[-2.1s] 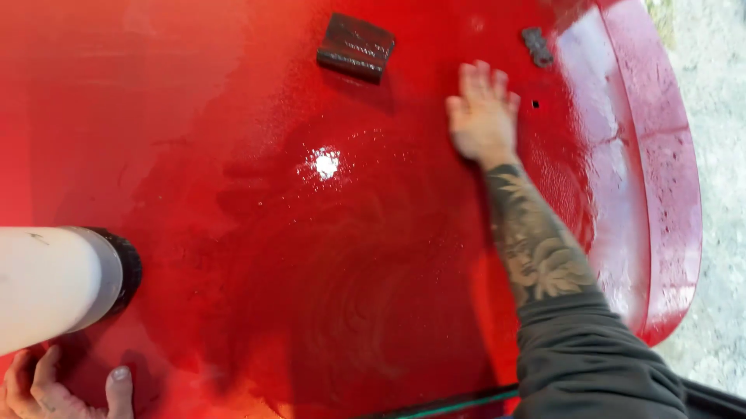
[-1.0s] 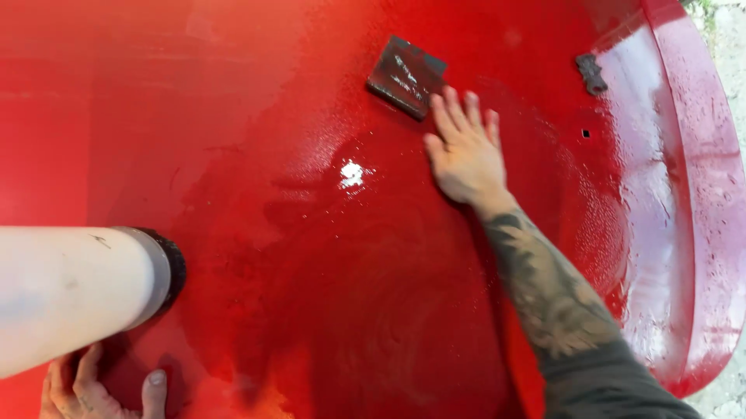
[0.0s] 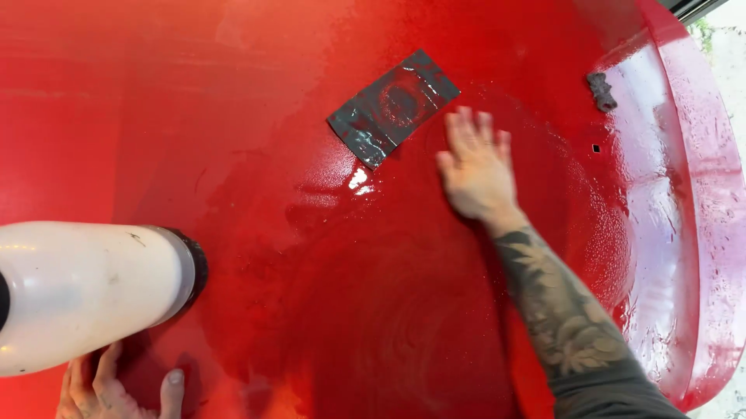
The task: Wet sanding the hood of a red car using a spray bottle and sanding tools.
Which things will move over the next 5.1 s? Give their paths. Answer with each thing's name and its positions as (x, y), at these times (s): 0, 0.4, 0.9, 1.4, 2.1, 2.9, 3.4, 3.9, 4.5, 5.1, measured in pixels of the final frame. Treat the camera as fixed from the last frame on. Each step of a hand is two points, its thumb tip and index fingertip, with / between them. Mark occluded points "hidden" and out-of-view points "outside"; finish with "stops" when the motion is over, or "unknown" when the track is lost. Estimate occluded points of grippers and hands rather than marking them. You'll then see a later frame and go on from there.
dark sandpaper sheet: (393, 107) (393, 107) (393, 107) (393, 60) (231, 82) stops
left hand: (176, 368)/(110, 340) (167, 374)/(106, 355) (167, 361)/(101, 335) (168, 353)/(96, 324) (170, 351)/(103, 325) (144, 361)/(86, 341) unknown
right hand: (444, 144)/(460, 104) (485, 141)/(503, 104) (476, 129)/(497, 94) (358, 120)/(374, 80) (518, 137)/(546, 111) (489, 146)/(509, 111) (519, 135)/(542, 105) (510, 142)/(534, 109) (475, 129)/(498, 93) (479, 133)/(500, 98)

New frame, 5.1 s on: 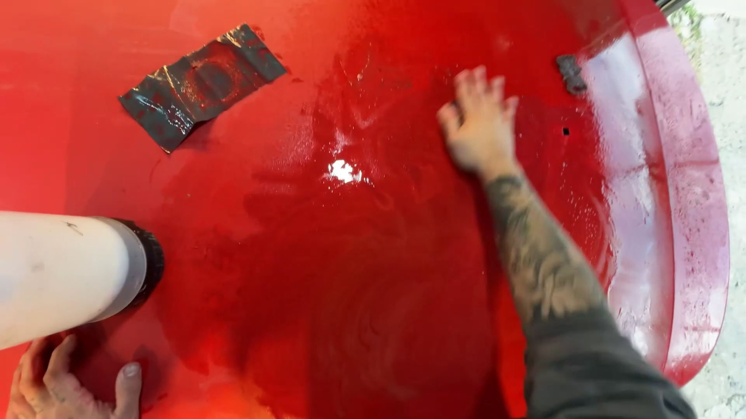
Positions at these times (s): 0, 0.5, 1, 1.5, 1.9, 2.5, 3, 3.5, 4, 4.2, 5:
left hand: (128, 370)/(66, 357) (121, 372)/(51, 358) (127, 371)/(55, 352) (126, 371)/(45, 345) (128, 372)/(46, 348) (123, 368)/(43, 346) (121, 369)/(37, 346) (124, 368)/(46, 344) (119, 371)/(42, 351) (113, 371)/(39, 354) (111, 357)/(44, 339)
right hand: (448, 121)/(468, 84) (423, 129)/(439, 88) (392, 126)/(408, 82) (385, 126)/(399, 80) (348, 112)/(361, 64) (321, 114)/(330, 65) (321, 143)/(323, 91) (329, 116)/(338, 67) (369, 143)/(375, 98) (367, 133)/(377, 87) (467, 117)/(488, 80)

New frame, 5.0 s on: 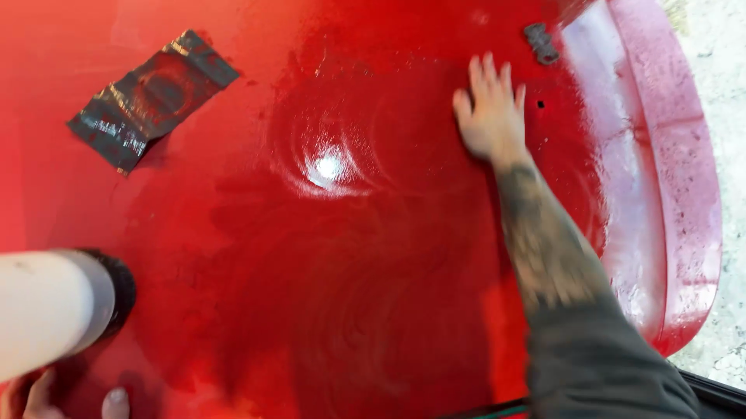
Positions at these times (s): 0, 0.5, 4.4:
left hand: (116, 385)/(46, 375) (115, 386)/(46, 370) (98, 392)/(28, 378)
right hand: (448, 103)/(465, 63) (468, 112)/(487, 74) (444, 88)/(465, 49)

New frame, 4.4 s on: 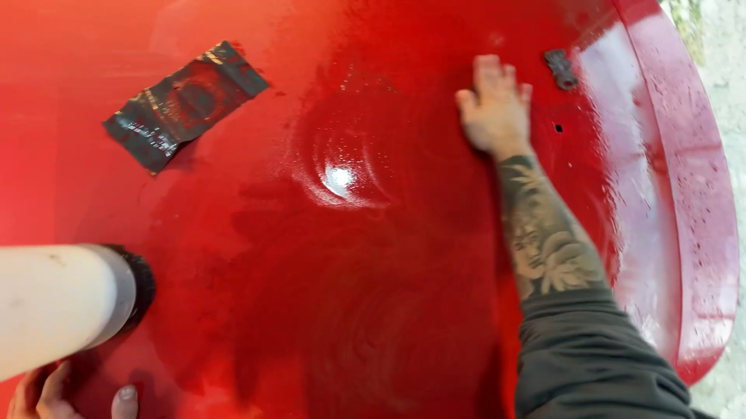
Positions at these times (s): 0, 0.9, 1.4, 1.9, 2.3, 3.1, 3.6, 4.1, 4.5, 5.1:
round sanding disc: hidden hidden hidden hidden hidden (340, 199) (305, 197) (328, 217) hidden hidden
left hand: (105, 382)/(37, 365) (134, 390)/(67, 382) (123, 392)/(49, 384) (131, 386)/(52, 368) (129, 386)/(51, 365) (122, 389)/(39, 373) stops
right hand: (462, 95)/(484, 57) (445, 138)/(455, 97) (409, 118)/(420, 75) (372, 112)/(382, 69) (343, 125)/(351, 80) (312, 190)/(304, 142) (284, 209)/(281, 161) (297, 220)/(290, 171) (289, 230)/(283, 179) (321, 266)/(312, 217)

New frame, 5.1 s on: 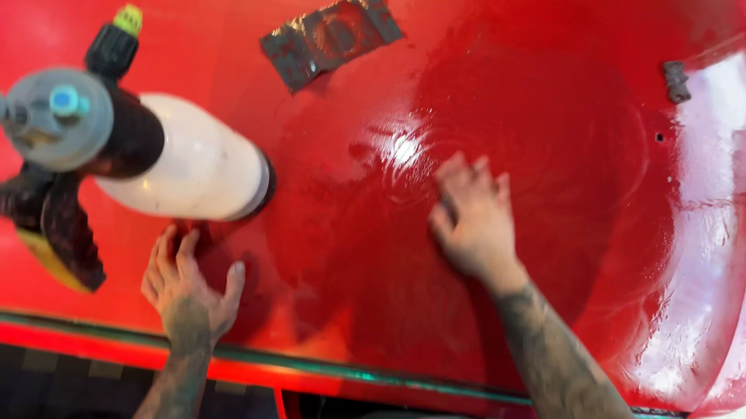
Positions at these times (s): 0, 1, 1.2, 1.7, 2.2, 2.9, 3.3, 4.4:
white pump spray bottle: (157, 154) (157, 154) (157, 154) (157, 154) (205, 168) (292, 303) (211, 333) (295, 343)
round sanding disc: hidden (599, 296) (637, 318) (579, 283) (594, 277) (592, 320) (581, 322) (508, 280)
left hand: (238, 258)/(191, 223) (527, 323)/(518, 260) (528, 338)/(534, 277) (342, 254)/(307, 230) (46, 187)/(149, 213) (278, 271)/(260, 332) (194, 283)/(152, 342) (256, 365)/(241, 384)
right hand: (429, 208)/(435, 162) (570, 294)/(621, 269) (614, 314)/(660, 306) (555, 284)/(599, 264) (625, 272)/(607, 239) (635, 319)/(601, 289) (623, 322)/(588, 291) (553, 282)/(527, 267)

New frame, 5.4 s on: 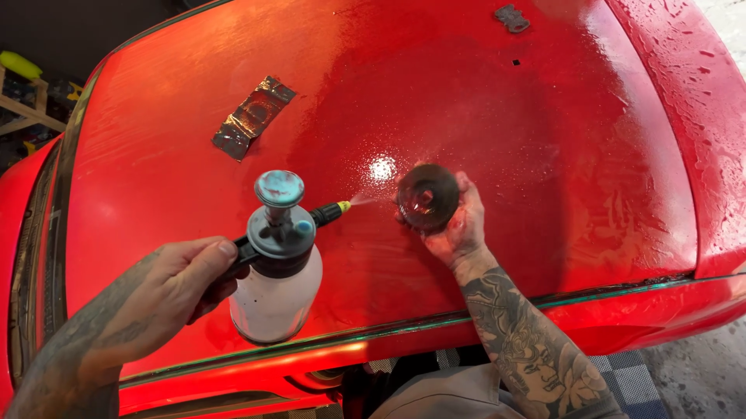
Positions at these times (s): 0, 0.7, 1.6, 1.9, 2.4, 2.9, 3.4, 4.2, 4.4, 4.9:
white pump spray bottle: (277, 274) (268, 261) (267, 217) (267, 204) (269, 192) (307, 244) (159, 277) (90, 263) stops
round sanding disc: (428, 197) (453, 181) (534, 183) (546, 203) (577, 210) (620, 210) (593, 207) (552, 181) (479, 127) (434, 114)
left hand: (225, 250)/(228, 280) (234, 224)/(234, 265) unknown
right hand: (464, 170)/(419, 166) (491, 154)/(445, 145) (576, 172)/(522, 166) (590, 186)/(538, 178) (628, 194)/(570, 181) (675, 197)/(606, 178) (623, 184)/(586, 183) (547, 164)/(539, 155) (445, 132)/(474, 103) (529, 109)/(550, 83)

